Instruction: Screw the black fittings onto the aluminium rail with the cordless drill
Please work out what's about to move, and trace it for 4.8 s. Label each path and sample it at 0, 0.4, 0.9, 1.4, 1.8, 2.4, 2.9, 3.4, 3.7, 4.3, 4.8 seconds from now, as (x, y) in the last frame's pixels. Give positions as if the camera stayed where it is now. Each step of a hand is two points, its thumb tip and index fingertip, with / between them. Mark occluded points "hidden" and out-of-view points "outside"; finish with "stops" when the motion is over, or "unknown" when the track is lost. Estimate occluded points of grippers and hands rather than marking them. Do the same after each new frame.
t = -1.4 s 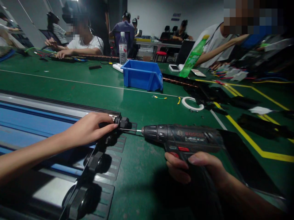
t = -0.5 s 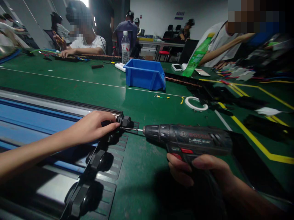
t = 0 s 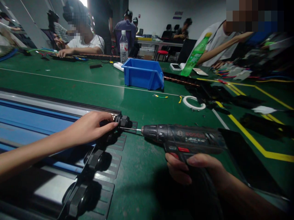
right hand: (193, 161)/(185, 170) (190, 161)/(184, 169) (189, 162)/(183, 171) (189, 161)/(183, 170) (190, 162)/(183, 170) (189, 161)/(182, 168) (188, 161)/(176, 163) (189, 161)/(183, 171) (189, 161)/(176, 165) (188, 162)/(183, 171) (188, 164)/(184, 172)

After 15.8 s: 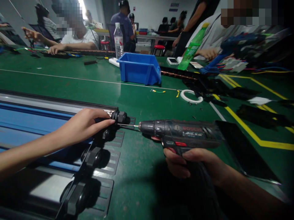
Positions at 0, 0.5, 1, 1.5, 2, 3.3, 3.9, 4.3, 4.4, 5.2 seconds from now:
right hand: (185, 155)/(181, 163) (184, 154)/(180, 163) (185, 156)/(181, 163) (185, 154)/(180, 163) (185, 155)/(179, 162) (188, 157)/(179, 163) (190, 159)/(178, 163) (188, 156)/(179, 163) stops

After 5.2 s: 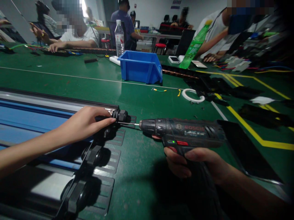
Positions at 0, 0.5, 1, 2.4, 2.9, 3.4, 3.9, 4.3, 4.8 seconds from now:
left hand: (115, 122)/(114, 123) (115, 121)/(114, 122) (115, 122)/(114, 123) (116, 121)/(114, 122) (115, 117)/(103, 126) (114, 116)/(103, 126) (115, 117)/(105, 125) (115, 119)/(110, 124) (116, 119)/(110, 124)

